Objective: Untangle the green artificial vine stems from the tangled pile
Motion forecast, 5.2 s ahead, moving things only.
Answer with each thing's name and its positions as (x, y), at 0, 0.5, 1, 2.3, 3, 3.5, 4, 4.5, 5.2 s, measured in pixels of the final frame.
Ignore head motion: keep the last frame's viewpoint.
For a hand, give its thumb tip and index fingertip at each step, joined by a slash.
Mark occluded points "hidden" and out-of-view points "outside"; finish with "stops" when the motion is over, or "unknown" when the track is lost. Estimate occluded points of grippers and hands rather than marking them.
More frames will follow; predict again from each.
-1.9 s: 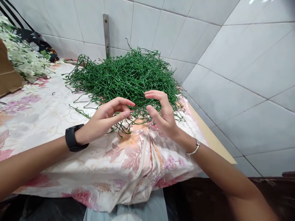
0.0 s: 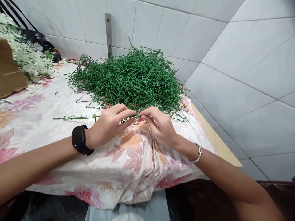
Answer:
small bunch of green vine stems: (126, 120) (127, 121) (132, 123) (133, 138) (118, 120) (120, 117) (127, 123) (129, 124) (130, 120)
left hand: (134, 119)/(135, 114) (134, 122)/(136, 118) (134, 126)/(139, 122) (145, 128)/(146, 132) (125, 113)/(127, 113) (131, 120)/(133, 111) (131, 126)/(136, 117) (133, 128)/(136, 120) (130, 120)/(132, 119)
right hand: (144, 116)/(140, 117) (147, 116)/(140, 120) (139, 123)/(140, 128) (147, 111)/(159, 125) (234, 63)/(228, 85) (148, 105)/(143, 101) (133, 128)/(136, 119) (135, 126)/(135, 124) (138, 122)/(138, 119)

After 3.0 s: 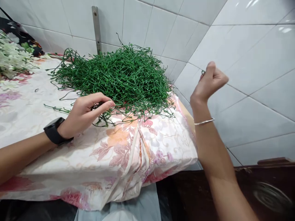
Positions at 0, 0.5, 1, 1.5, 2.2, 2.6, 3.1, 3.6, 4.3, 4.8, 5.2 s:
small bunch of green vine stems: (104, 115) (107, 112) (114, 118) (116, 119) (117, 116) (118, 116) (118, 119) (122, 122) (113, 120) (111, 117) (110, 112)
left hand: (111, 108)/(113, 108) (118, 115)/(120, 106) (118, 121)/(123, 112) (120, 123)/(122, 115) (117, 116)/(119, 114) (118, 117)/(121, 113) (118, 119)/(121, 118) (121, 122)/(125, 123) (115, 118)/(118, 118) (111, 111)/(118, 111) (114, 112)/(118, 104)
right hand: (211, 60)/(207, 80) (135, 100)/(131, 97) (120, 123)/(123, 114) (122, 121)/(122, 119) (125, 117)/(124, 114) (125, 115)/(123, 113) (123, 118)/(121, 116) (134, 100)/(133, 121) (194, 66)/(185, 85) (132, 105)/(130, 100) (124, 115)/(121, 109)

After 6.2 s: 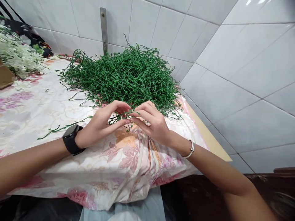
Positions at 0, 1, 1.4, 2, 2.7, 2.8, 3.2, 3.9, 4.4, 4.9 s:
small bunch of green vine stems: (123, 117) (125, 121) (129, 131) (125, 126) (122, 125) (122, 126) (120, 126) (116, 120) (122, 114) (123, 115)
left hand: (129, 122)/(131, 109) (129, 122)/(132, 122) (130, 132)/(135, 136) (132, 130)/(137, 130) (130, 123)/(132, 123) (130, 123)/(132, 124) (124, 113)/(123, 115) (121, 104)/(121, 103) (128, 117)/(126, 103) (126, 114)/(125, 100)
right hand: (134, 120)/(131, 115) (137, 122)/(132, 122) (137, 126)/(145, 131) (140, 116)/(148, 122) (134, 122)/(134, 125) (135, 120)/(136, 125) (132, 123)/(139, 127) (130, 124)/(129, 117) (137, 114)/(135, 114) (140, 109)/(136, 107)

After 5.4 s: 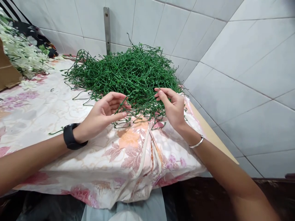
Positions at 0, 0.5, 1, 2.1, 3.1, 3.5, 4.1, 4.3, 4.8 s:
small bunch of green vine stems: (124, 113) (128, 114) (128, 116) (128, 116) (126, 118) (126, 118) (128, 125) (128, 128) (126, 135)
left hand: (128, 113)/(128, 99) (129, 114)/(132, 99) (131, 121)/(136, 103) (131, 122)/(136, 100) (130, 122)/(133, 109) (129, 121)/(134, 109) (130, 128)/(134, 123) (134, 133)/(135, 127) (130, 138)/(127, 130)
right hand: (161, 92)/(156, 91) (143, 111)/(140, 108) (137, 120)/(133, 115) (135, 123)/(135, 120) (139, 121)/(137, 120) (137, 121)/(135, 117) (138, 126)/(135, 126) (136, 128)/(137, 133) (136, 129)/(142, 139)

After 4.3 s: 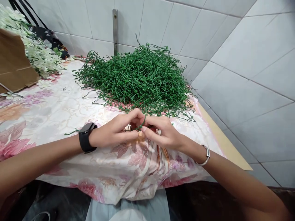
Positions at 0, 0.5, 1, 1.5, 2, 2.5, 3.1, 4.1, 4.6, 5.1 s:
small bunch of green vine stems: (136, 127) (134, 134) (140, 128) (148, 125) (155, 119) (121, 108) (140, 101) (143, 107) (125, 118) (142, 111)
left hand: (142, 132)/(143, 127) (138, 137)/(135, 129) (145, 132)/(141, 127) (147, 135)/(140, 136) (156, 127)/(141, 130) (128, 103)/(118, 113) (143, 98)/(143, 101) (141, 118)/(149, 95) (128, 122)/(118, 110) (155, 103)/(150, 104)
right hand: (144, 128)/(145, 132) (144, 128)/(149, 138) (154, 118)/(161, 130) (158, 129)/(162, 136) (171, 92)/(172, 122) outside (197, 44)/(186, 40) (151, 110)/(151, 111) (159, 100)/(157, 103) (157, 104)/(156, 107)

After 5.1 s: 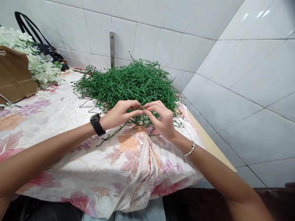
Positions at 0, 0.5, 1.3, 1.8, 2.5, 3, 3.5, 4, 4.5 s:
small bunch of green vine stems: (134, 118) (136, 117) (135, 119) (134, 123) (133, 127) (137, 131) (138, 132) (132, 121) (129, 118)
left hand: (144, 111)/(140, 112) (138, 114)/(141, 111) (139, 113)/(138, 115) (138, 117)/(135, 120) (142, 126)/(136, 131) (146, 128)/(146, 132) (147, 131)/(146, 135) (137, 110)/(140, 114) (136, 106)/(140, 106)
right hand: (147, 111)/(145, 114) (143, 116)/(145, 116) (144, 114)/(140, 115) (143, 118)/(139, 119) (143, 118)/(148, 128) (147, 110)/(152, 126) (151, 108)/(154, 128) (174, 96)/(171, 119) (150, 107)/(147, 106)

